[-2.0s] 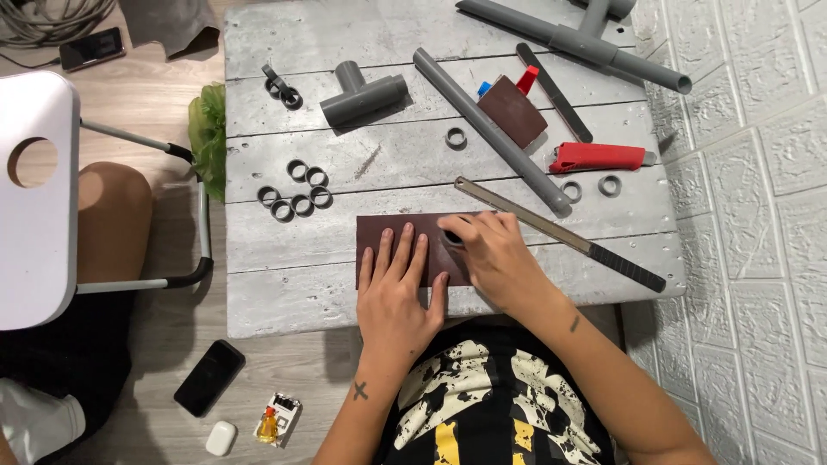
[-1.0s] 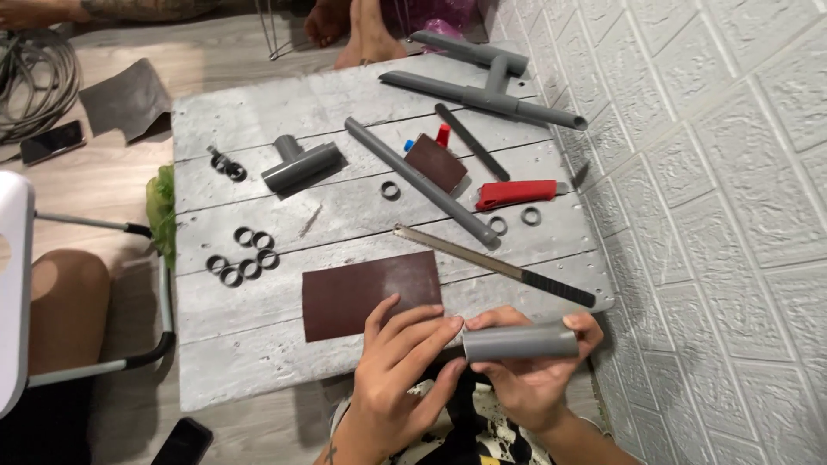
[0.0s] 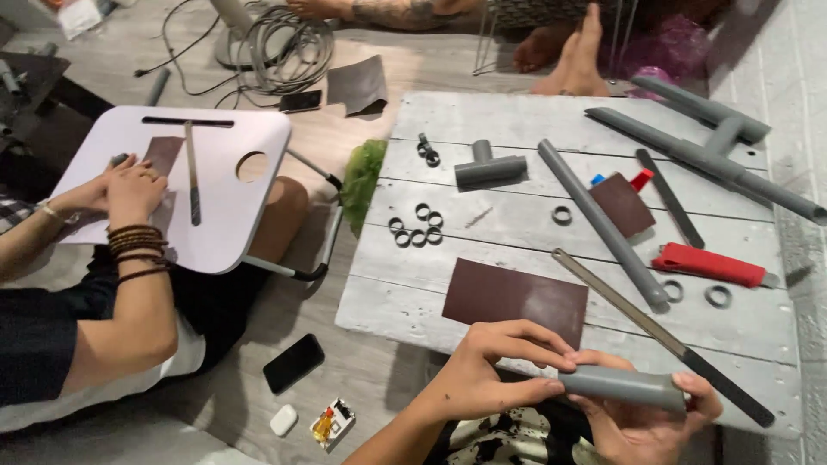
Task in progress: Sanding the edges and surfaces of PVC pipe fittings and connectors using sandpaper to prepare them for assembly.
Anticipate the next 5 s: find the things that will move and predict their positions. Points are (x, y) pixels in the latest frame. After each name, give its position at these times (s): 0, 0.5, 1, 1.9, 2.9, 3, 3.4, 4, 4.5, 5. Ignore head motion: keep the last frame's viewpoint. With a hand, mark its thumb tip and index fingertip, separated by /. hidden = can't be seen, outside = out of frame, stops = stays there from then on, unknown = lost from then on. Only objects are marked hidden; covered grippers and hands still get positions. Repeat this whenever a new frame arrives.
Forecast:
short gray PVC pipe: (620, 386) (580, 377) (578, 350) (557, 302) (551, 308) (547, 306) (555, 306) (573, 307) (553, 312) (556, 285)
left hand: (554, 393)/(566, 370) (534, 376)/(541, 356) (546, 370)/(543, 350) (532, 331)/(512, 288) (529, 337)/(507, 288) (526, 330)/(505, 284) (539, 338)/(514, 290) (534, 339)/(510, 289) (535, 338)/(509, 290) (530, 344)/(504, 295)
right hand: (573, 404)/(664, 383) (563, 395)/(641, 382) (569, 376)/(639, 354) (539, 324)/(540, 292) (546, 322)/(553, 288) (535, 319)/(538, 286) (543, 326)/(537, 287) (560, 326)/(559, 287) (542, 332)/(538, 292) (627, 308)/(626, 246)

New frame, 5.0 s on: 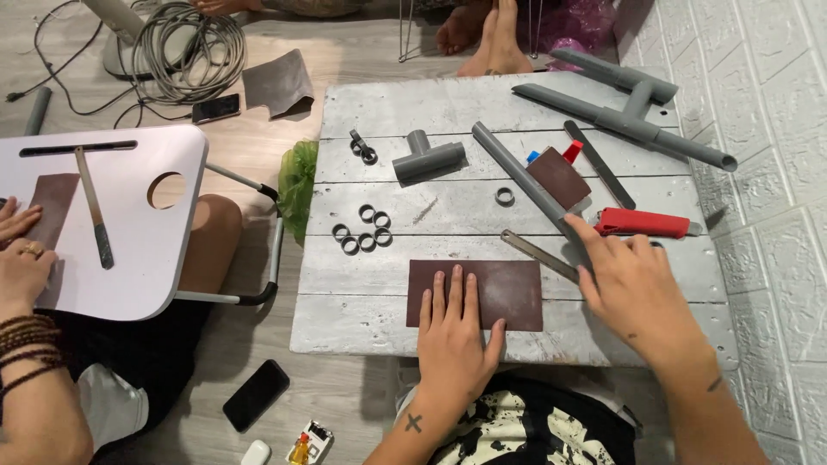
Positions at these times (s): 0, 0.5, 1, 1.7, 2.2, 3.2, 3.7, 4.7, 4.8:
short gray PVC pipe: (517, 257) (517, 226) stops
gray PVC ring: (384, 238) (384, 238) (384, 238) (384, 238) (383, 250) (402, 261) (386, 268) (394, 271) (394, 271)
gray PVC ring: (367, 242) (367, 242) (367, 242) (367, 242) (364, 254) (359, 277) (368, 272) stops
left hand: (500, 321)/(468, 278) (352, 239)/(351, 221) (358, 240)/(357, 234) (334, 249)/(339, 233) (379, 256)/(371, 248) (364, 288)/(351, 262) (370, 282)/(359, 256) (354, 265)/(352, 246) (353, 267)/(350, 246)
right hand: (583, 271)/(574, 212) (411, 227)/(401, 214) (394, 222)/(390, 220) (390, 223)/(391, 220) (400, 260)/(396, 245) (416, 270)/(407, 253) (397, 279)/(390, 258) (388, 215)/(373, 214) (393, 217)/(378, 215)

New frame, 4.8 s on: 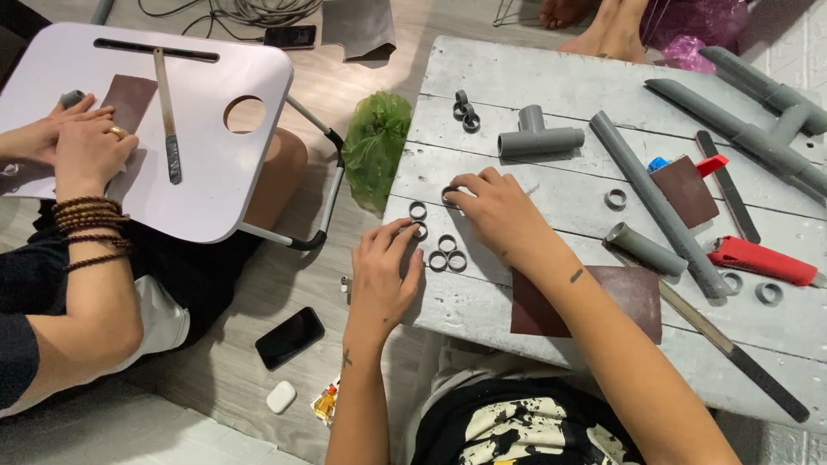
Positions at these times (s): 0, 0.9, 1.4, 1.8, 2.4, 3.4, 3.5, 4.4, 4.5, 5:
gray PVC ring: (450, 196) (470, 245) (472, 243) (472, 242) (468, 243) stops
gray PVC ring: (419, 230) (431, 241) stops
gray PVC ring: (417, 209) (421, 214) (435, 219) (446, 222) (442, 223) stops
gray PVC ring: (615, 199) (615, 199) (615, 199) (615, 199) (615, 199) (615, 199) (615, 199) (615, 199) (615, 199) (578, 197)
left hand: (422, 251)/(422, 227) (410, 233)/(421, 206) (438, 219)/(450, 211) (433, 234)/(452, 212) (438, 262)/(441, 228) (381, 250)/(386, 229) (378, 244)/(386, 227) stops
right hand: (468, 204)/(451, 198) (481, 243)/(479, 234) (472, 270)/(475, 241) (464, 270)/(469, 242) (462, 257)/(469, 242) (528, 261)/(526, 262) (525, 264)/(527, 265) (489, 226)/(464, 230) (489, 228)/(464, 230) (601, 174)/(586, 167)

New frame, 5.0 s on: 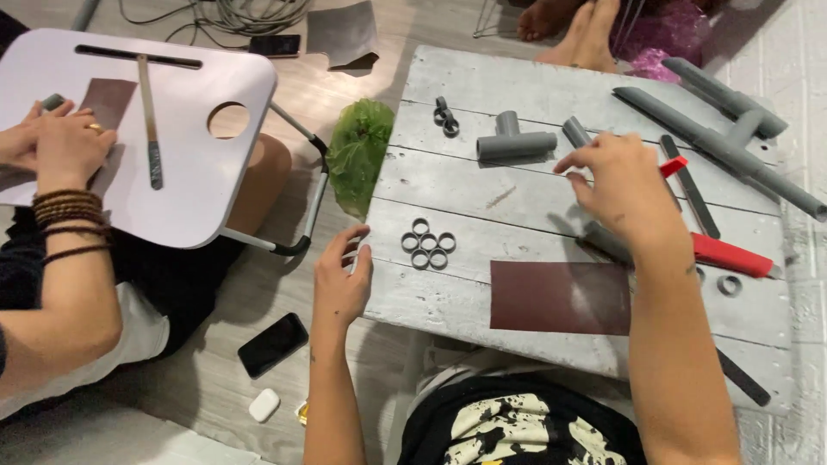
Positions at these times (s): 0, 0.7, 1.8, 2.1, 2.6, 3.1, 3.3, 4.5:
gray PVC ring: (556, 202) (510, 201) (437, 221) (437, 221) hidden hidden hidden (577, 316)
left hand: (367, 253)/(366, 229) (364, 247)/(366, 228) (364, 245)/(368, 228) (369, 245)/(371, 222) (405, 271)/(410, 257) (446, 231)/(452, 207) (469, 237)/(472, 210) (572, 340)/(572, 296)
right hand: (574, 181)/(560, 174) (522, 217)/(514, 198) (490, 207)/(480, 198) (587, 320)/(588, 315) (588, 378)/(586, 378) (619, 367)/(619, 365) (628, 362)/(627, 363) (572, 343)/(576, 317)

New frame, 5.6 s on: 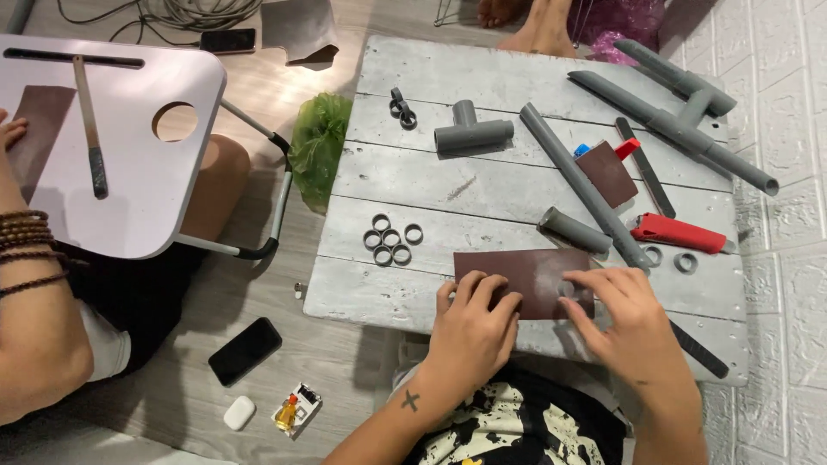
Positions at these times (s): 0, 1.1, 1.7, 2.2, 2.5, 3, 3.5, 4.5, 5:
small brown sandpaper piece: (606, 174) (606, 174) (606, 174) (606, 174) (606, 174) (605, 178) (605, 181) (618, 150) (616, 143)
gray PVC ring: (566, 288) (531, 286) (520, 286) (520, 289) (520, 292) (540, 232) (560, 171) (552, 150) (548, 160)
left hand: (513, 314)/(515, 295) (502, 320)/(484, 272) (502, 320)/(485, 271) (503, 328)/(487, 279) (516, 327)/(514, 270) (589, 250)/(650, 215) (560, 196)/(576, 159) (556, 171)/(553, 137) (550, 177)/(551, 145)
right hand: (567, 310)/(568, 276) (543, 311)/(536, 285) (525, 303)/(516, 285) (537, 307)/(531, 288) (526, 308)/(525, 281) (619, 228)/(605, 168) (615, 163)/(620, 145) (605, 162)/(615, 157) (606, 157)/(602, 152)

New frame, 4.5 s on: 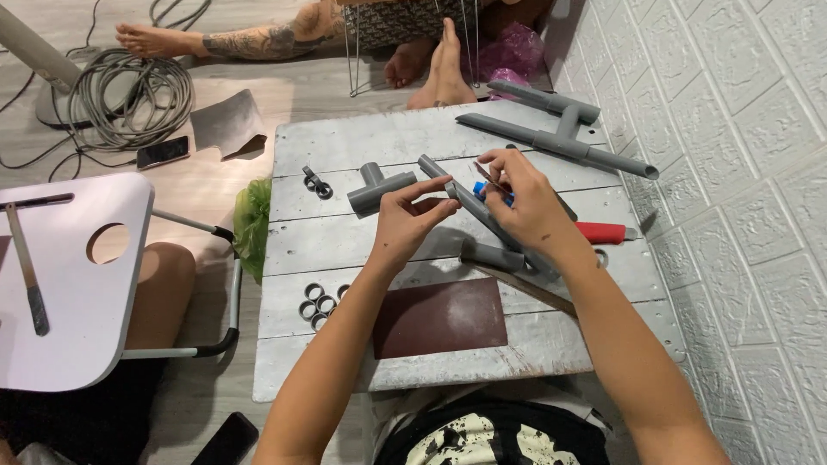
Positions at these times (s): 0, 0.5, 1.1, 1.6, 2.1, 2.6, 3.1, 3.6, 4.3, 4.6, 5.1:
small brown sandpaper piece: (492, 178) (482, 175) (473, 184) (479, 178) (469, 199) (487, 179) (464, 206) (479, 184) (464, 207) (458, 179) (449, 181)
gray PVC ring: (451, 189) (449, 197) (451, 198) (452, 205) (448, 201) (444, 197) (434, 190) (440, 199) (447, 200) (450, 201) (454, 201)
left hand: (456, 205)/(448, 178) (453, 211)/(446, 185) (455, 209)/(447, 185) (456, 217)/(451, 188) (452, 206)/(443, 188) (451, 206)/(441, 189) (429, 197)/(434, 197) (427, 195)/(436, 200) (429, 205)/(441, 214) (443, 204)/(449, 195) (457, 211)/(454, 195)
right hand: (491, 189)/(496, 184) (484, 187)/(478, 183) (466, 203)/(452, 185) (483, 193)/(464, 175) (464, 223)/(443, 193) (481, 204)/(460, 173) (460, 225)/(434, 207) (473, 201)/(451, 183) (466, 216)/(441, 208) (469, 200)/(448, 176) (469, 208)/(444, 181)

